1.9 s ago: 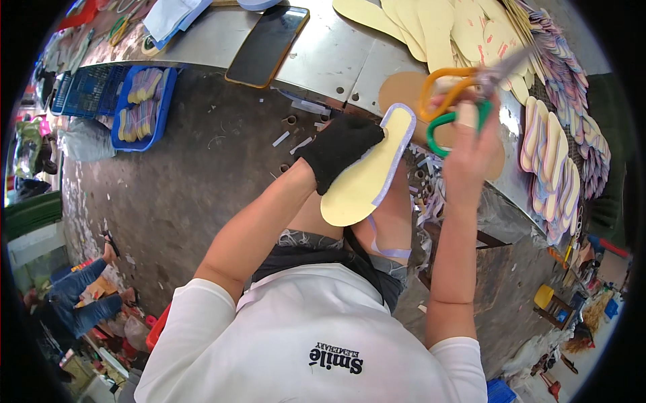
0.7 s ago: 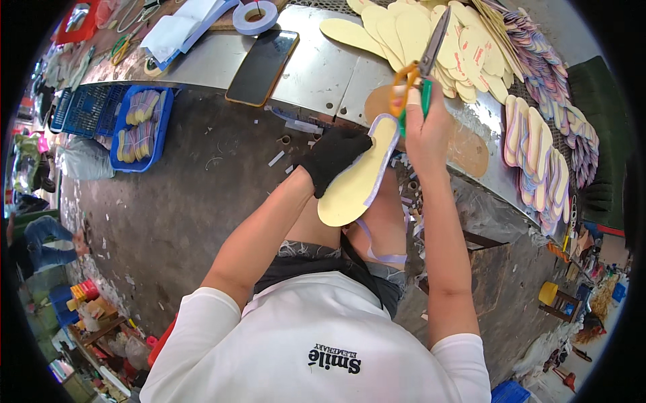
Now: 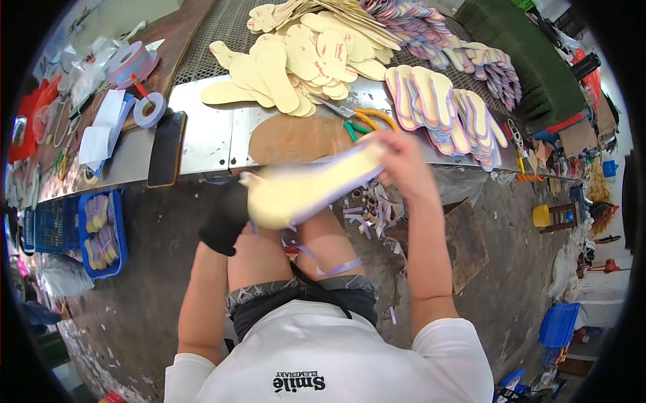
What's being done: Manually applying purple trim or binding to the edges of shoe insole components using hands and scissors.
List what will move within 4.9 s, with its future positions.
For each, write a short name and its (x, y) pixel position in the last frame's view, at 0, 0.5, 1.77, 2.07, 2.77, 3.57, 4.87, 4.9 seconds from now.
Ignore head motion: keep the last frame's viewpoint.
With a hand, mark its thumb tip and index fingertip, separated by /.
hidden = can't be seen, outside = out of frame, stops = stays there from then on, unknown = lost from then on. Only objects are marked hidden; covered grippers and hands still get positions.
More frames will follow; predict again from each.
yellow insole with purple trim: (313, 184) (446, 108) hidden hidden hidden hidden hidden hidden
yellow insole: (276, 74) (276, 74) (276, 74) (276, 74) (276, 75) (262, 135) (265, 155) (266, 155)
purple trim strip: (311, 258) (282, 219) (280, 234) (251, 220) (259, 198) (275, 206) (278, 258) (279, 258)
left hand: (256, 195)/(264, 190) (251, 196)/(257, 181) (268, 211)/(273, 209) (227, 145)/(226, 131) (262, 114)/(262, 93) (263, 149)/(268, 144) (280, 182)/(284, 167) (279, 182)/(284, 167)
right hand: (375, 147)/(368, 144) (448, 126)/(453, 119) outside/(551, 361) (317, 112)/(316, 88) (291, 83)/(300, 76) (311, 126)/(311, 114) (339, 159)/(319, 124) (337, 159)/(319, 124)

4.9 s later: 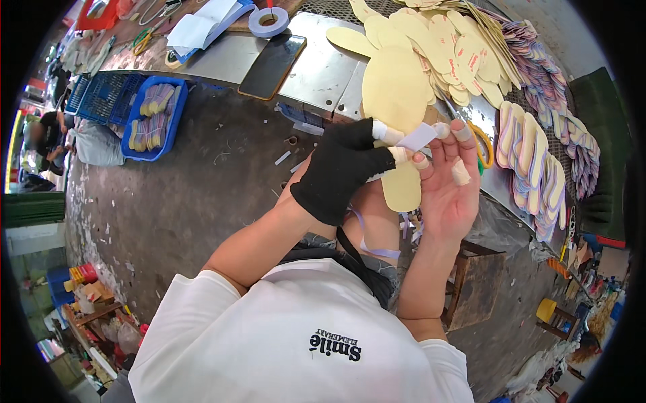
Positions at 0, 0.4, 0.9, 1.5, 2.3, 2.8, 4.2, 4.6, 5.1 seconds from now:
yellow insole: (397, 123) (395, 122) (390, 122) (390, 122) (381, 116) (383, 118) (397, 130) (364, 97) (362, 95)
purple trim strip: (360, 224) (359, 225) (357, 225) (357, 222) (362, 221) (363, 220) (361, 223) (374, 182) (357, 185)
left hand: (401, 154)/(408, 143) (403, 161)/(409, 149) (397, 160)/(405, 147) (391, 159)/(401, 149) (384, 148)/(386, 138) (388, 150)/(389, 141) (393, 166)/(388, 130) (359, 110)/(355, 87) (354, 114)/(352, 86)
right hand: (460, 164)/(456, 123) (455, 167)/(452, 122) (451, 167)/(450, 124) (451, 165)/(449, 124) (456, 158)/(448, 119) (442, 175)/(444, 120) (409, 152)/(419, 146) (458, 198)/(464, 199) (389, 167)/(389, 157)

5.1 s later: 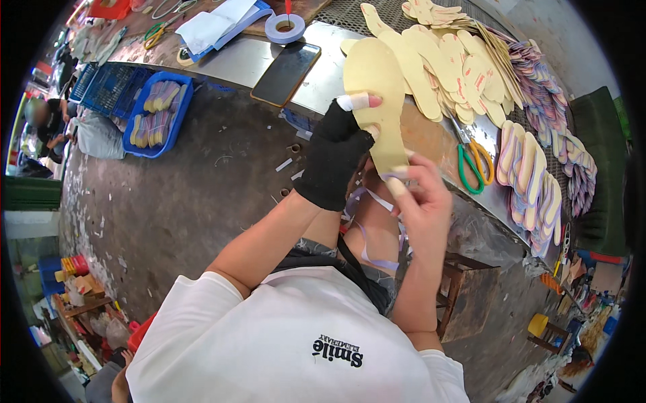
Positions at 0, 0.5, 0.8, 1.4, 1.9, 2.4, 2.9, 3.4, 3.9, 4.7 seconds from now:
yellow insole: (381, 111) (429, 127) (419, 128) (393, 146) (391, 150) (388, 162) (379, 146) (406, 135) (361, 125) (378, 134)
purple trim strip: (368, 196) (369, 213) (373, 215) (390, 218) (382, 214) (366, 221) (399, 220) (398, 214) (374, 223) (388, 163)
left hand: (371, 128)/(371, 101) (326, 97)/(355, 88) (327, 100)/(361, 97) (385, 143)/(389, 128) (389, 154)/(390, 135) (397, 154)/(400, 134) (402, 126)/(407, 119) (407, 133)/(412, 114) (380, 111)/(395, 118) (395, 136)/(396, 127)
right hand: (399, 181)/(400, 171) (423, 192)/(426, 187) (418, 201)/(420, 193) (445, 174)/(447, 163) (427, 156)/(426, 147) (414, 158)/(417, 152) (409, 166)/(414, 161) (410, 155)/(412, 149) (396, 178)/(396, 173) (376, 171)/(377, 180)

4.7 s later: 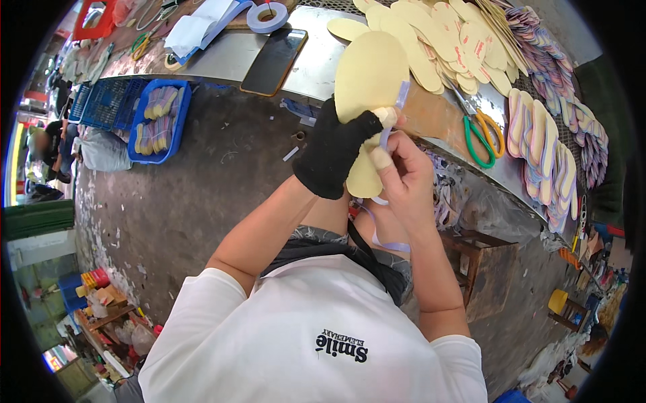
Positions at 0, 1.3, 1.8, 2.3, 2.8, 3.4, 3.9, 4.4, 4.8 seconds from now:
yellow insole: (369, 111) (366, 157) (341, 189) (330, 206) (344, 195) (341, 208) (369, 178) (370, 162) (373, 139)
purple trim strip: (385, 141) (381, 185) (404, 179) (413, 180) (414, 166) (422, 181) (405, 171) (353, 235) (396, 213)
left hand: (387, 110)/(389, 101) (365, 144)/(378, 124) (361, 196)/(356, 188) (355, 205)/(342, 216) (374, 177)/(372, 182) (366, 199)/(364, 199) (379, 147)/(396, 132) (395, 135)/(393, 122) (393, 101)/(401, 97)
right hand: (373, 151)/(376, 160) (395, 173)/(402, 163) (408, 187)/(406, 163) (437, 182)/(439, 173) (446, 170)/(449, 161) (453, 192)/(455, 177) (410, 180)/(417, 174) (395, 157)/(399, 154) (393, 143)/(395, 141)

